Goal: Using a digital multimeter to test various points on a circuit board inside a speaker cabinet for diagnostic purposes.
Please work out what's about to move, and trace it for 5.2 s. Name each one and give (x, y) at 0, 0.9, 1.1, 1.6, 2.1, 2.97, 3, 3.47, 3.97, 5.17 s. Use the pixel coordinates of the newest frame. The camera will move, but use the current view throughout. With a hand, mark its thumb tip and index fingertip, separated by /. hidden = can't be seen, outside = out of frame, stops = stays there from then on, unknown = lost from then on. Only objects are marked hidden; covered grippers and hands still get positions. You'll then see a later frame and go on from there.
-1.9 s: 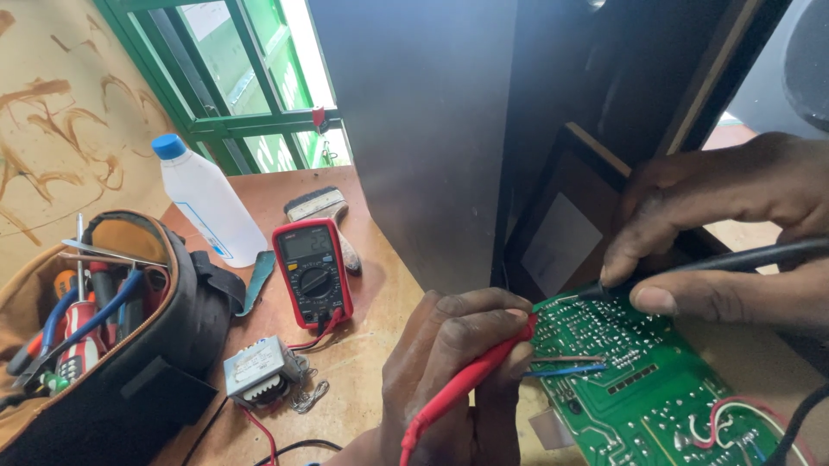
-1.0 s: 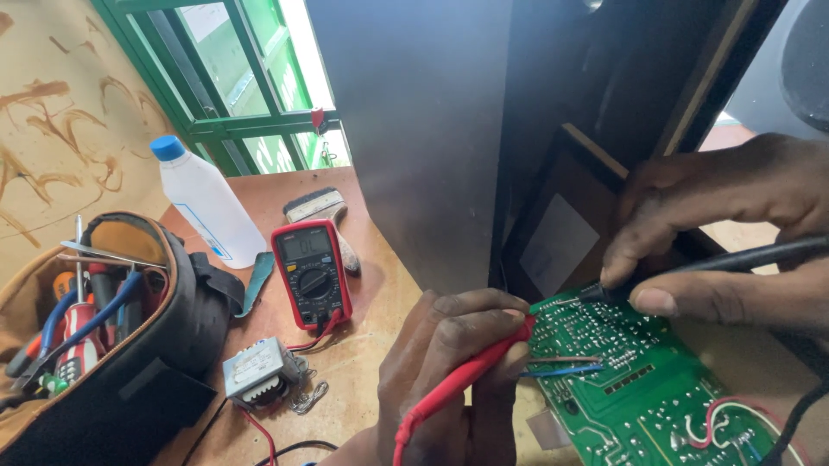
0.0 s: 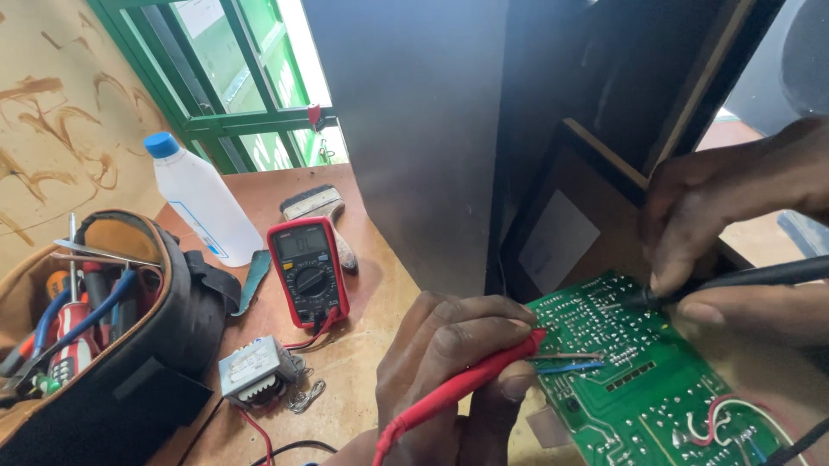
red multimeter probe: (468, 381) (430, 362) (432, 368) (430, 369) (431, 370) (428, 362) (428, 362) (426, 361) (429, 361) (485, 391)
black multimeter probe: (744, 277) (742, 270) (737, 271) (736, 271) (735, 271) (732, 271) (732, 272) (728, 271) (729, 272) (736, 275)
left hand: (527, 366)/(528, 332) (487, 343)/(489, 324) (490, 345)/(493, 330) (484, 349)/(492, 336) (480, 361)/(494, 339) (474, 354)/(494, 341) (474, 356)/(494, 342) (471, 349)/(491, 338) (474, 348)/(494, 339) (554, 374)/(548, 333)
right hand: (671, 309)/(654, 292) (614, 239)/(609, 235) (611, 246)/(605, 243) (623, 257)/(617, 254) (626, 270)/(620, 269) (613, 272)/(608, 273) (613, 271)/(608, 272) (616, 260)/(611, 262) (621, 255)/(616, 257) (651, 296)/(651, 305)

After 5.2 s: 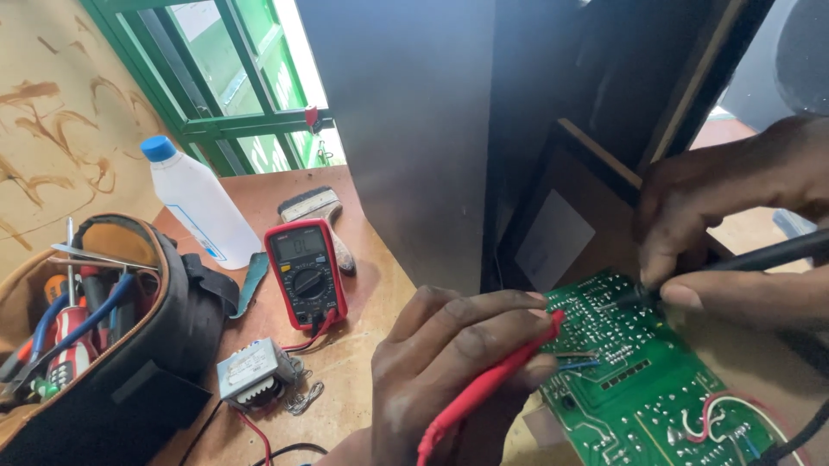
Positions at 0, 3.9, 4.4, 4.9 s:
red multimeter probe: (490, 379) (519, 397) (516, 399) (513, 385)
black multimeter probe: (736, 264) hidden hidden (740, 243)
left hand: (557, 362)/(551, 323) (582, 382)/(579, 337) (581, 383)/(575, 341) (573, 383)/(577, 341)

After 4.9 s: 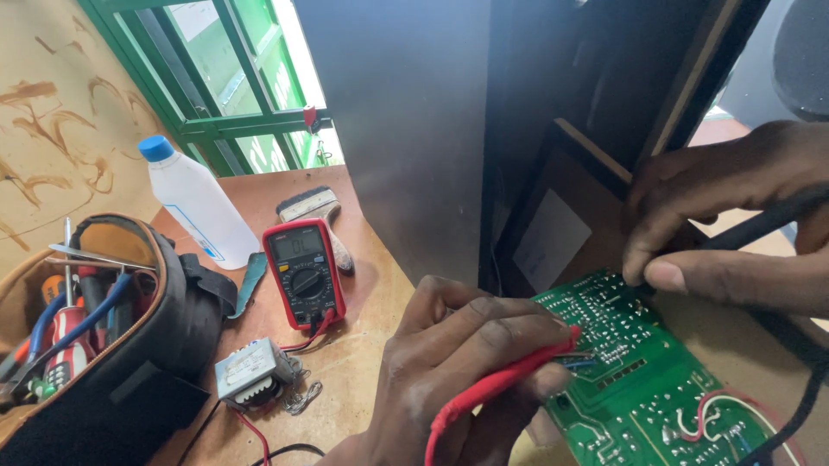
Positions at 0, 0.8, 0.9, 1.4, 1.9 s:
left hand: (567, 371)/(572, 332) (572, 370)/(573, 334) (572, 370)/(572, 333) (571, 367)/(576, 334) (553, 348)/(556, 312)
right hand: (636, 273)/(632, 295) (635, 271)/(624, 286) (631, 273)/(623, 287) (645, 288)/(622, 291) (633, 275)/(605, 274)

